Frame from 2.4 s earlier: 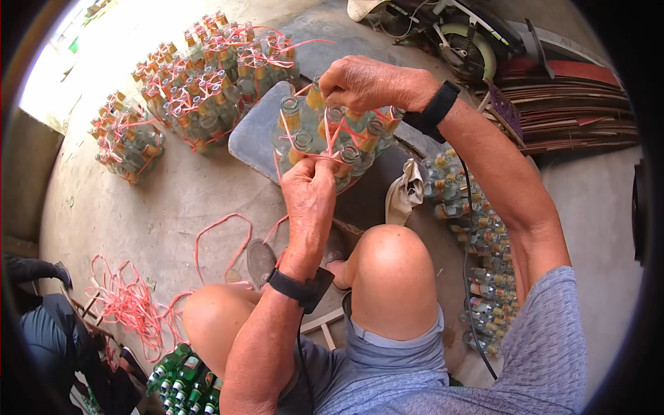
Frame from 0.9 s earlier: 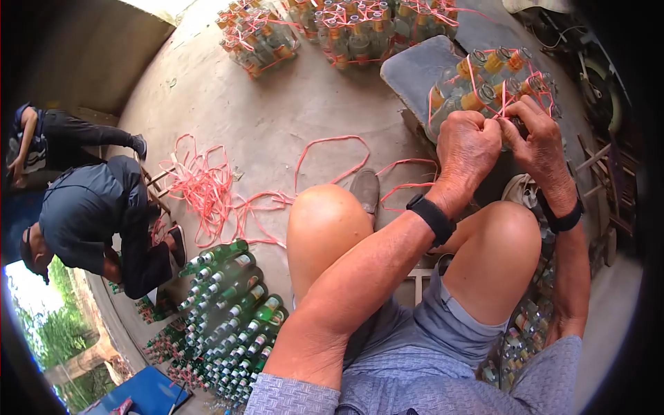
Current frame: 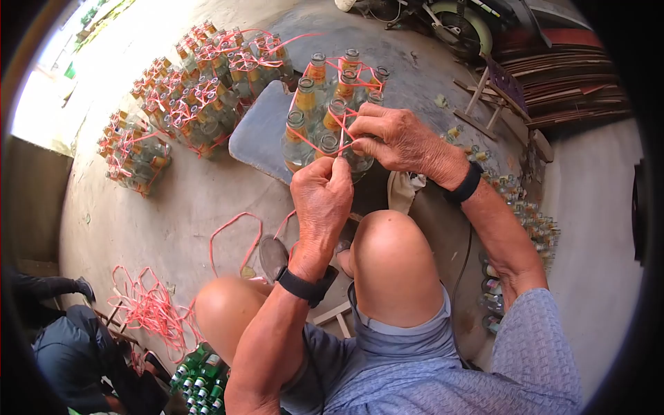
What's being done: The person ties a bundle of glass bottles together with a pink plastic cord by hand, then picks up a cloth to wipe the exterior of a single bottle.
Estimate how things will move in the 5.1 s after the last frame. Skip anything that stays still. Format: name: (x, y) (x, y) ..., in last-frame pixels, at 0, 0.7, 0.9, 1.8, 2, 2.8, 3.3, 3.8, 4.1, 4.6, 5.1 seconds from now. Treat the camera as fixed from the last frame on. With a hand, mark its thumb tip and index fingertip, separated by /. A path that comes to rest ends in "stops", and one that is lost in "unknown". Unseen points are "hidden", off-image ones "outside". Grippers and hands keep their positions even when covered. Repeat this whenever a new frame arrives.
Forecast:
pink plastic cord: (341, 143) (346, 130) (349, 123) (340, 132) (340, 133) (359, 127) (346, 144) (330, 153) (320, 153) stops
bundle of clear glass bottles: (332, 116) (347, 103) (349, 101) (342, 111) (341, 112) (337, 113) (333, 117) (327, 119) stops
left hand: (340, 162)/(347, 176) (343, 141)/(332, 155) (342, 126)/(331, 139) (322, 122)/(306, 124) (317, 122)/(304, 125) (342, 147)/(335, 156) (329, 160)/(327, 158) (326, 157)/(325, 165) (323, 153)/(322, 172) (322, 152)/(323, 172) (327, 151)/(326, 173)
right hand: (360, 144)/(359, 134) (360, 141)/(358, 136) (359, 141)/(358, 134) (355, 144)/(355, 136) (356, 146)/(355, 135) (380, 134)/(376, 129) (381, 132)/(369, 126) (354, 140)/(344, 140) (348, 145)/(330, 151) (354, 143)/(329, 156) (346, 149)/(349, 146)

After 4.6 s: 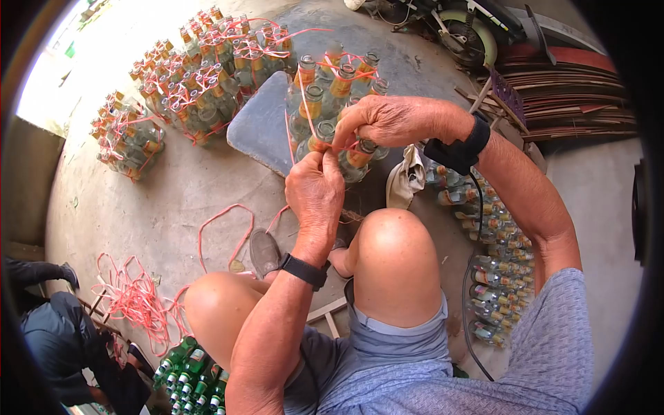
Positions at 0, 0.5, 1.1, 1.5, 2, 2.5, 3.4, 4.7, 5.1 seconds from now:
pink plastic cord: (328, 145) (334, 145) (342, 145) (349, 142) (352, 138) (351, 135) (348, 137) (345, 144) (345, 145)
left hand: (330, 146)/(329, 166) (337, 145)/(332, 168) (342, 144)/(340, 162) (343, 145)/(345, 159) (346, 145)/(350, 157) (344, 147)/(352, 154) (330, 153)/(332, 173) (331, 159)/(331, 178) (335, 159)/(333, 180)
right hand: (366, 139)/(339, 150) (359, 145)/(361, 141) (367, 133)/(372, 124) (384, 119)/(382, 109) (368, 111)/(373, 107) (358, 94)/(356, 89) (359, 95)/(351, 99) (360, 149)/(366, 140) (360, 159)/(364, 148)

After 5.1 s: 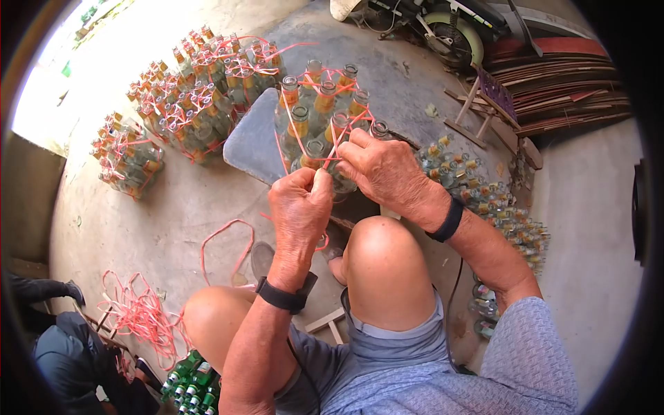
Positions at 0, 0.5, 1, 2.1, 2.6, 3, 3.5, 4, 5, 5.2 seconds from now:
pink plastic cord: (331, 157) (350, 158) (366, 156) (361, 153) (360, 137) (356, 139) (347, 154) (334, 159) (325, 152) (331, 153)
bundle of clear glass bottles: (325, 127) (327, 128) (335, 128) (342, 134) (331, 131) (329, 131) (324, 135) (322, 134) (314, 134) (312, 134)
left hand: (322, 171)/(322, 191) (346, 174)/(347, 194) (370, 172)/(362, 188) (334, 151)/(329, 153) (343, 155)/(336, 166) (337, 155)/(337, 156) (337, 165)/(337, 166) (334, 161)/(332, 167) (324, 152)/(324, 170) (328, 152)/(327, 171)
right hand: (346, 169)/(349, 159) (369, 164)/(365, 158) (386, 159)/(384, 157) (375, 162)/(380, 156) (386, 148)/(382, 146) (385, 149)/(379, 147) (382, 152)/(374, 144) (367, 138)/(359, 132) (352, 145)/(349, 143) (361, 143)/(355, 137)

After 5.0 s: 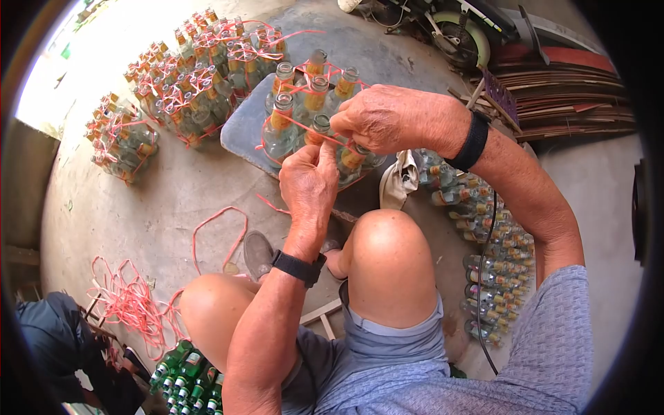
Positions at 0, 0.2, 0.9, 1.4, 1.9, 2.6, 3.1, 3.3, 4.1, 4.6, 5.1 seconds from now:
pink plastic cord: (332, 140) (338, 142) (352, 136) (350, 135) (350, 134) (347, 136) (346, 137) (347, 140) (362, 138) (370, 136) (370, 126)
bundle of clear glass bottles: (322, 120) (320, 121) (324, 120) (325, 118) (327, 117) (326, 118) (326, 118) (326, 119) (331, 122) (340, 120) (349, 118)
left hand: (330, 140)/(328, 160) (335, 141)/(332, 160) (336, 139)/(339, 153) (338, 138)/(343, 149) (341, 140)/(344, 145) (338, 140)/(341, 148) (332, 144)/(336, 161) (331, 147)/(334, 163) (358, 149)/(359, 161) (359, 143)/(354, 150) (358, 112)/(347, 118)
right hand: (361, 134)/(359, 133) (372, 133)/(366, 126) (381, 106)/(387, 98) (361, 92)/(366, 89) (355, 90)/(361, 99) (355, 94)/(358, 99) (364, 89)/(363, 87) (358, 146)/(360, 130) (379, 148)/(379, 140) (386, 151)/(384, 141) (387, 148)/(378, 140)

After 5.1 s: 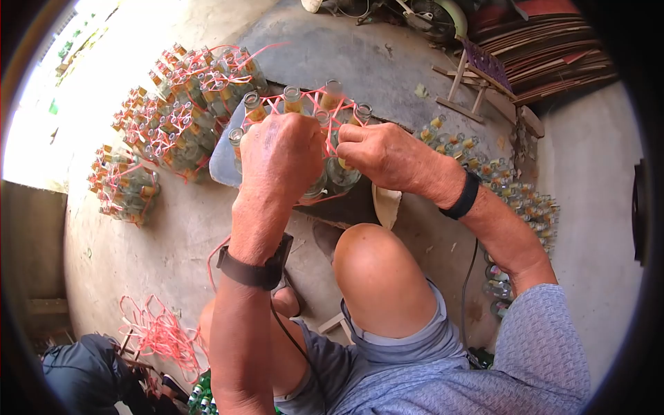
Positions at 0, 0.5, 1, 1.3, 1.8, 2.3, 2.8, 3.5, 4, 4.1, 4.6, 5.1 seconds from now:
pink plastic cord: (330, 143) (329, 148) (329, 153) (330, 153) (321, 157) (317, 156) (298, 162) (296, 173) (287, 174) (288, 172) (280, 174) (279, 172)
bundle of clear glass bottles: (306, 140) (308, 141) (306, 145) (304, 147) (302, 147) (301, 145) (294, 151) (294, 153) (286, 155) (286, 153) (283, 155) (278, 157)
left hand: (312, 133)/(304, 141) (295, 141)/(288, 145) (290, 170)/(286, 175) (292, 170)/(287, 179) (289, 165)/(286, 177) (290, 165)/(286, 176) (293, 168)/(291, 174) (289, 182)/(294, 180) (289, 176)/(296, 171) (289, 173)/(296, 170) (283, 169)/(296, 189) (282, 168)/(298, 196)
right hand: (354, 160)/(342, 154) (354, 162)/(352, 157) (352, 166)/(352, 162) (351, 165)/(348, 159) (349, 161)/(333, 156) (348, 159)/(337, 161) (350, 160)/(338, 160) (350, 160)/(336, 159) (341, 150)/(326, 143) (324, 149)/(310, 142) (298, 163)/(289, 176) (294, 169)/(295, 154)

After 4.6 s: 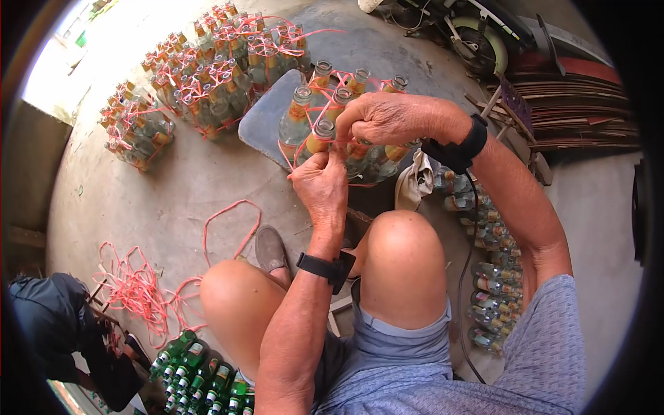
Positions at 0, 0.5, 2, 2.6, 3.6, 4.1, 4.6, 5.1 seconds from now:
pink plastic cord: (334, 143) (335, 141) (352, 134) (347, 131) (337, 140) (335, 142) (334, 144) (337, 150)
left hand: (337, 140)/(341, 164) (337, 139)/(342, 170) (346, 140)/(354, 152) (344, 140)/(353, 153) (328, 156)/(336, 173) (325, 156)/(335, 173) (324, 162)/(331, 175) (333, 164)/(341, 180)
right hand: (360, 136)/(344, 148) (357, 140)/(359, 127) (367, 104)/(374, 90) (339, 85)/(337, 81) (346, 85)/(335, 88) (356, 143)/(360, 134) (356, 138)/(361, 132) (352, 156)/(360, 161)

